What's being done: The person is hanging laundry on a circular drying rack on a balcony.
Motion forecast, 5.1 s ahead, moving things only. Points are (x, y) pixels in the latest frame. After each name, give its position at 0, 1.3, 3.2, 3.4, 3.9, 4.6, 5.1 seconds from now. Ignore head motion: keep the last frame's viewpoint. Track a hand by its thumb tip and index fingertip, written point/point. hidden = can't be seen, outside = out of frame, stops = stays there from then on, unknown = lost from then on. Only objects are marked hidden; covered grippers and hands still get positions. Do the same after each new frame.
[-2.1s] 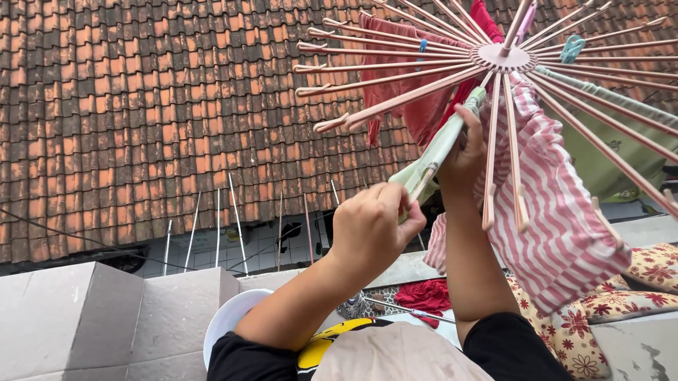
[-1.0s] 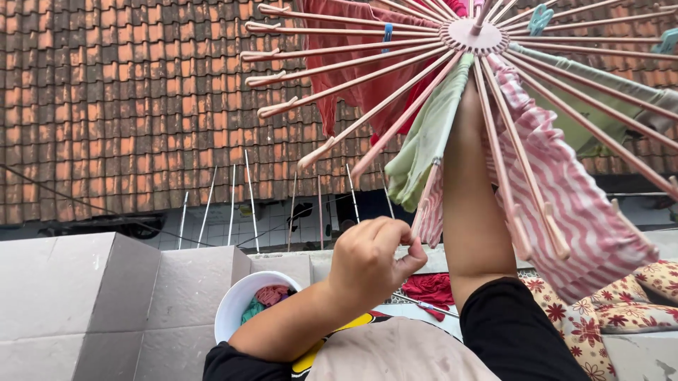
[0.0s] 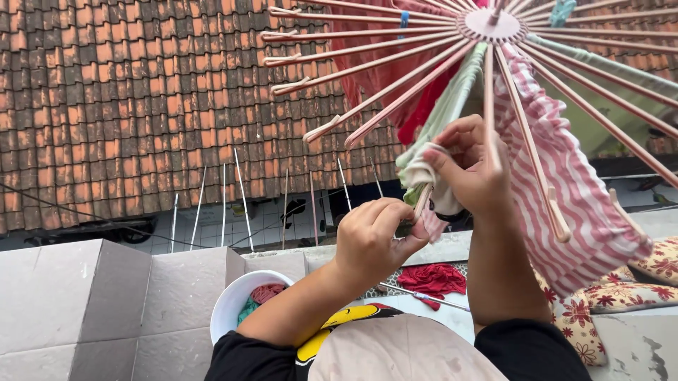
white sock with black trim: (434, 182) (430, 198) hidden hidden hidden hidden hidden
purple garment: hidden hidden (280, 247) (294, 267) (313, 265) (282, 254) (256, 229)
left hand: (421, 220)/(408, 216) (425, 222)/(411, 219) (276, 281)/(276, 282) (289, 286)/(286, 285) (304, 289)/(300, 284) (289, 264)/(269, 258) (262, 238)/(253, 227)
right hand: (425, 155)/(441, 138) (449, 172)/(456, 165) (265, 250)/(270, 251) (288, 269)/(293, 271) (323, 279)/(327, 271) (297, 244)/(288, 245) (295, 207)/(290, 201)

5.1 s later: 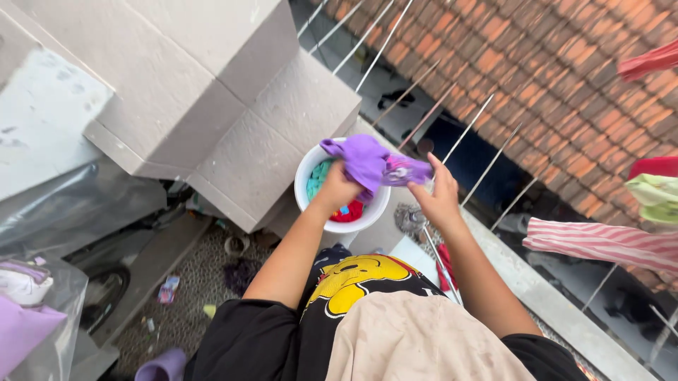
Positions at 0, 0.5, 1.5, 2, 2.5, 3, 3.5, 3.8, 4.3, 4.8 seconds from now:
purple garment: (371, 164) (390, 205) (445, 235) (442, 234) (442, 250) (429, 242) (433, 223) (442, 225) (458, 242) (522, 301)
left hand: (371, 179)/(369, 159) (398, 216)/(394, 201) (439, 305)/(452, 275) (429, 296)/(445, 287) (423, 256)/(440, 251) (412, 249)/(413, 206) (380, 175)/(381, 167) (393, 189)/(416, 185) (469, 310)/(480, 286) (467, 348)/(493, 351)
right hand: (424, 176)/(421, 162) (402, 210)/(403, 194) (450, 198)/(439, 191) (450, 194)/(438, 190) (456, 218)/(436, 214) (422, 256)/(418, 231) (471, 266)/(482, 246) (505, 251)/(531, 240) (457, 258)/(458, 244) (488, 258)/(492, 242)

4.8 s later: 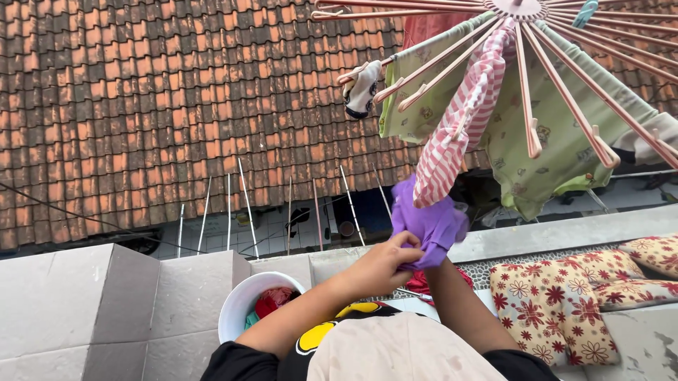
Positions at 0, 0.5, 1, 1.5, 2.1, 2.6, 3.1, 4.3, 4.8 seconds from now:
pink circular drying rack: (517, 7) (517, 7) (517, 7) (517, 7) (517, 7) (517, 7) (526, 11) (490, 36) (495, 34)
purple garment: (428, 222) (374, 237) (336, 250) (461, 266) (447, 244) (493, 254) (503, 189) (469, 161) (475, 151)
left hand: (409, 274)/(422, 259) (330, 194)/(336, 194) (408, 264)/(408, 253) (445, 248)/(447, 215) (473, 215)/(479, 195) (472, 180)/(442, 174) (476, 173)/(458, 175) (432, 219)/(419, 220) (447, 221)/(427, 226)
right hand: (403, 222)/(395, 211) (426, 247)/(418, 231) (418, 270)/(413, 236) (465, 247)/(463, 248) (496, 228)/(486, 224) (549, 208)/(540, 204) (553, 104)/(545, 112) (504, 137)/(503, 118) (486, 187)/(493, 163)

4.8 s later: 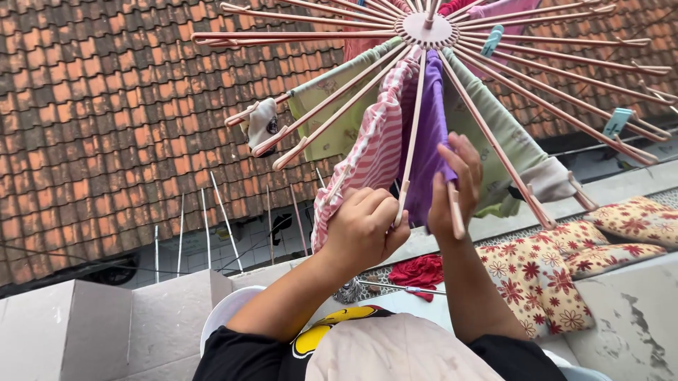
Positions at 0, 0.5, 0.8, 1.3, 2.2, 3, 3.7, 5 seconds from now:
pink circular drying rack: (427, 30) (434, 38) (428, 43) (223, 78) stops
purple garment: (427, 143) (441, 139) stops
plain red shorts: hidden hidden hidden hidden (243, 289) (246, 303) (229, 264) (297, 209)
left hand: (407, 214)/(389, 221) (415, 203)/(397, 211) (420, 206)/(400, 212) (316, 233)/(309, 238) (236, 314)/(229, 309) (246, 313)/(241, 310) (224, 269)/(224, 260) (269, 200)/(281, 195)
right hand: (442, 177)/(445, 153) (444, 202)/(456, 209) (457, 225)/(480, 229) (338, 266)/(344, 262) (261, 291)/(256, 286) (260, 300)/(252, 298) (244, 268)/(241, 262) (335, 215)/(329, 204)

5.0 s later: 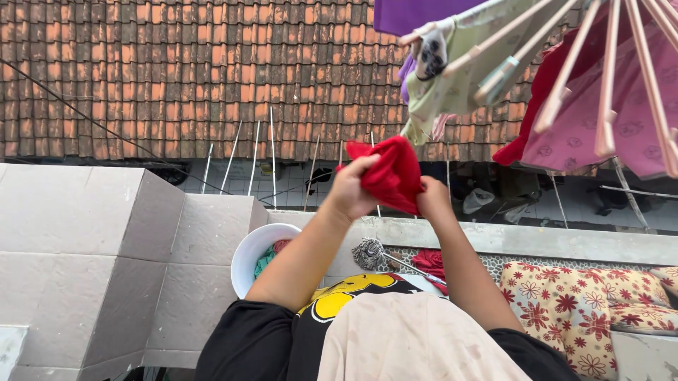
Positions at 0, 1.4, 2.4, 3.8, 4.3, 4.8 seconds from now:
plain red shorts: (388, 174) (396, 175) (420, 209) (416, 183) (415, 193) (458, 228)
left hand: (373, 158)/(386, 156) (364, 153)/(358, 135) (361, 218)/(402, 185) (362, 182)/(359, 175) (382, 162)/(378, 145) (404, 202)/(412, 183)
right hand: (418, 190)/(415, 177) (433, 173)/(428, 165) (460, 181)/(451, 180) (442, 235)/(467, 223) (478, 211)/(501, 203) (496, 247)/(525, 254)

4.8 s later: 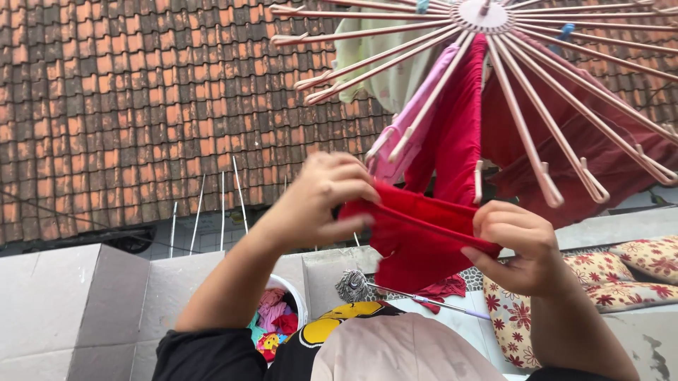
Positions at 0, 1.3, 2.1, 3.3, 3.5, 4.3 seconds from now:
pink circular drying rack: (483, 15) (461, 12) (514, 16) (506, 17) (513, 25) (496, 42)
plain red shorts: (424, 238) (437, 255) (448, 275) (455, 263) (447, 255) (457, 193)
left hand: (371, 222)/(375, 203) (418, 183)/(415, 163) (392, 150)/(407, 134) (416, 149)/(420, 138) (404, 150)/(415, 139) (382, 181)/(394, 172)
right hand: (462, 249)/(487, 252) (470, 232)/(486, 239) (477, 269)/(486, 267) (481, 247)/(483, 244) (467, 236)/(466, 232) (492, 121)/(479, 115)

